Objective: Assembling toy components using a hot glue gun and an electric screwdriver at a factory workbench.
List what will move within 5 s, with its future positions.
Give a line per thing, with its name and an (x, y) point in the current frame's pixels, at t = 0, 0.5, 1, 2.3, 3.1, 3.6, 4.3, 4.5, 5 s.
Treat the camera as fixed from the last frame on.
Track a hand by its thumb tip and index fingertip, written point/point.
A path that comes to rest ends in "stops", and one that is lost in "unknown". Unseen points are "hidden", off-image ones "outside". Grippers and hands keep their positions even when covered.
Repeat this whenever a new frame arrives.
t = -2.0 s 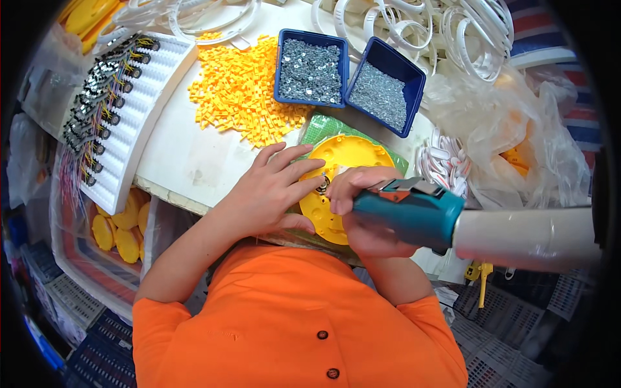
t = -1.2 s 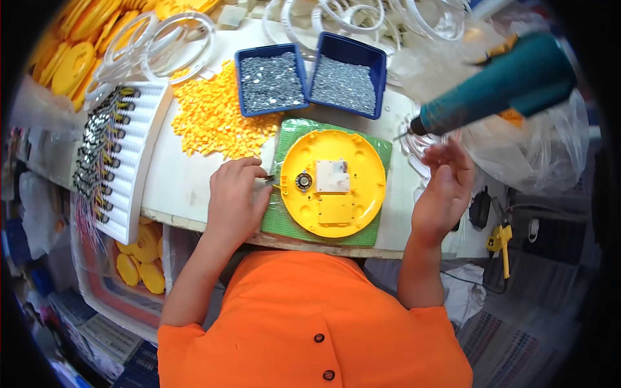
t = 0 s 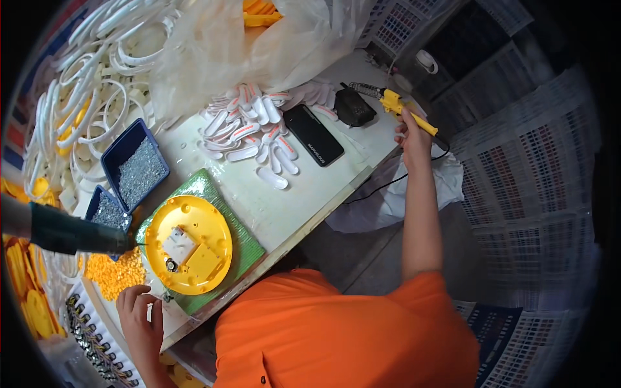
yellow soldering gun: (398, 105) (376, 145) (216, 285) (187, 300) (173, 306) (173, 305) (170, 307) (162, 306) (170, 302)
left hand: (154, 305)/(150, 306) (164, 284)/(161, 282) (197, 277)/(192, 276) stops
right hand: (403, 109)/(402, 108) (403, 138)/(406, 122) (267, 275)/(262, 251) (256, 278)/(241, 261) (254, 279)/(237, 259) (247, 279)/(228, 262) (252, 280)/(234, 262) (254, 273)/(241, 248) (259, 272)/(245, 246)

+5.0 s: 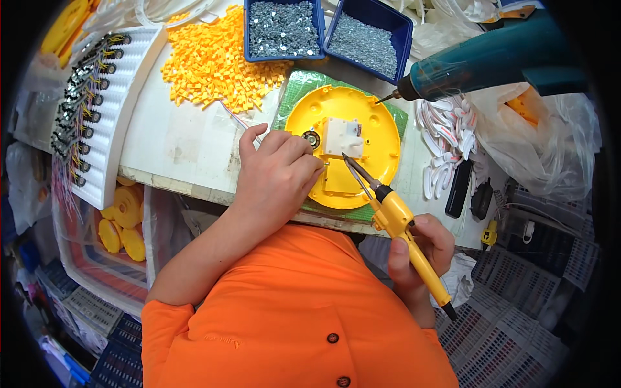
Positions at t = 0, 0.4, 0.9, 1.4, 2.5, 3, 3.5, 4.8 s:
yellow soldering gun: (397, 217) (399, 217) (401, 219) (413, 232) (393, 241) (392, 242) (391, 241) (423, 154)
small green circuit board with wires: hidden hidden (273, 166) (262, 156) (278, 167) (278, 167) (278, 167) (269, 167)
left hand: (315, 170)/(314, 171) (315, 170)/(314, 167) (257, 155)/(264, 145) (218, 156)/(223, 149) (342, 189)/(345, 184) (343, 190)/(345, 185) (344, 189)/(346, 186) (247, 141)/(264, 134)
right hand: (391, 243)/(419, 221) (389, 244)/(418, 221) (394, 240)/(421, 222) (407, 248)/(430, 234) (385, 254)/(409, 241) (384, 259)/(408, 242) (383, 259)/(406, 247) (396, 172)/(415, 151)

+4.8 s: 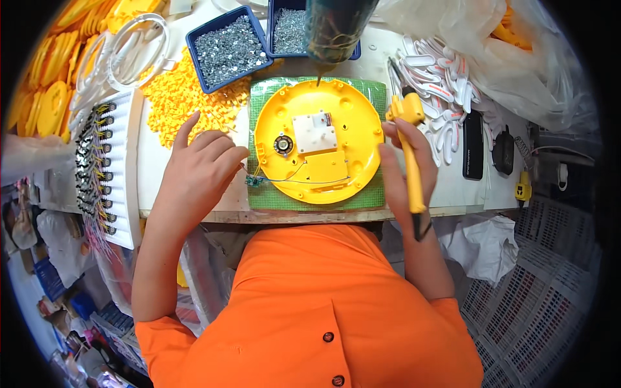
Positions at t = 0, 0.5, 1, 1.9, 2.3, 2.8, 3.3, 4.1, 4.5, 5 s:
yellow soldering gun: (408, 121) (391, 120) (402, 132) (403, 156) (392, 159) (388, 158) (403, 147) (421, 144) (408, 148) (407, 148)
yellow round toy base with motor and speaker: (318, 142) (317, 154) stops
small green circuit board with wires: (253, 180) (242, 174) hidden hidden hidden hidden hidden hidden hidden hidden
left hand: (230, 163)/(241, 152) (185, 152)/(182, 145) (343, 182)/(345, 171) (309, 135)/(301, 132) (311, 134)/(302, 133) (314, 134)/(305, 133) (315, 135)/(304, 135) (317, 133)/(307, 133) (307, 137)/(300, 132) (312, 144)/(307, 141)
right hand: (384, 149)/(398, 121) (376, 164)/(384, 136) (364, 182)/(382, 152) (398, 193)/(404, 168) (392, 200)/(398, 172) (393, 200)/(398, 172) (411, 192)/(413, 165) (429, 177)/(422, 156) (418, 174)/(408, 159) (415, 171)/(405, 157)

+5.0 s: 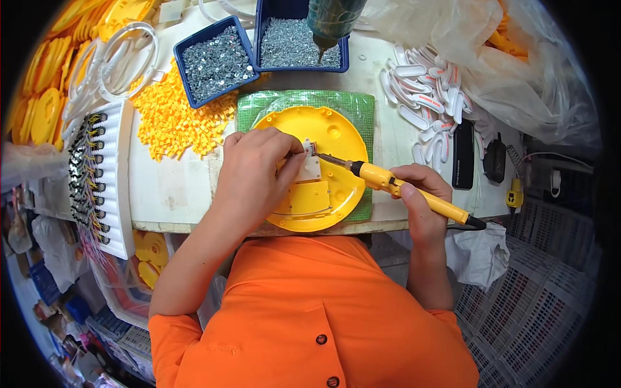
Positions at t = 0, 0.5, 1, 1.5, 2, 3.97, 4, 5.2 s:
yellow soldering gun: (386, 181) (387, 182) (388, 183) (388, 183) (465, 188) (522, 196) stops
yellow round toy base with motor and speaker: (308, 169) (308, 169) (308, 169) (308, 169) (308, 169) (305, 154) (306, 154) (308, 167)
small green circuit board with wires: hidden hidden hidden hidden hidden (248, 196) (248, 195) (257, 180)
left hand: (298, 160)/(293, 156) (300, 159)/(295, 155) (299, 159)/(294, 155) (298, 159)/(293, 156) (294, 155)/(288, 153) (229, 145)/(228, 139) (229, 145)/(229, 139) (255, 190)/(249, 175)
right hand: (402, 187)/(393, 171) (404, 188)/(394, 174) (405, 189)/(395, 174) (405, 191)/(396, 174) (476, 205)/(472, 184) (258, 202)/(245, 187) (259, 201)/(246, 186) (266, 197)/(251, 170)

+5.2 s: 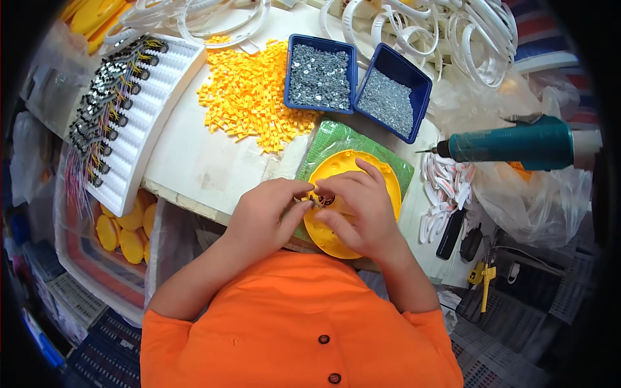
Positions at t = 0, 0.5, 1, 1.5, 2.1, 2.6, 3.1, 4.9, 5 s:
yellow round toy base with motor and speaker: (351, 204) (351, 204) (347, 204) (341, 204) (343, 204) (345, 203) (337, 204) stops
small green circuit board with wires: (316, 199) (314, 195) (311, 193) (308, 192) (305, 191) (309, 194) hidden hidden hidden
yellow round toy cover: hidden hidden hidden hidden hidden hidden hidden (199, 173) (170, 159)
small white curved plastic strip: hidden hidden hidden hidden hidden (361, 149) (348, 150) hidden hidden
left hand: (308, 206)/(310, 191) (297, 186)/(302, 174) (303, 190)/(313, 172) (292, 194)/(321, 185) (311, 205)/(319, 170) (320, 214)/(324, 173) (310, 211)/(315, 177) (227, 223)/(189, 188) (207, 222)/(171, 185)
right hand: (318, 217)/(318, 189) (318, 202)/(321, 185) (354, 202)/(353, 179) (394, 183)/(397, 166) (423, 164)/(422, 158) (374, 160)/(370, 145) (372, 165)/(373, 152) (280, 110)/(258, 125) (256, 85)/(245, 96)

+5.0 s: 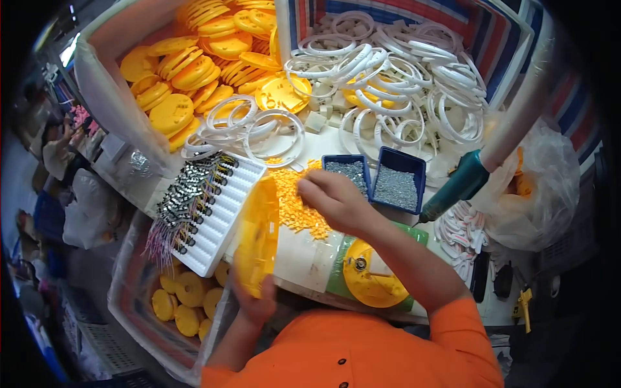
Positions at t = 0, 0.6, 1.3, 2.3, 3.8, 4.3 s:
yellow round toy base with motor and speaker: (376, 273) (376, 273) (376, 273) (376, 273) (376, 273) (360, 284)
yellow round toy cover: (257, 236) (246, 246) (308, 244) (331, 242) (389, 270) (386, 268)
white plastic ring: (274, 138) (273, 130) (327, 245) (336, 242) (373, 271) (375, 267)
left hand: (278, 279)/(258, 251) (204, 268)/(218, 246) (274, 258)/(273, 223) (284, 252)/(293, 226) (339, 255)/(338, 243) (349, 260)/(354, 246)
right hand: (308, 193)/(302, 200) (283, 163)/(279, 161) (364, 213)/(364, 198) (384, 232)/(375, 226) (397, 286)/(403, 264) (395, 279)/(396, 258)

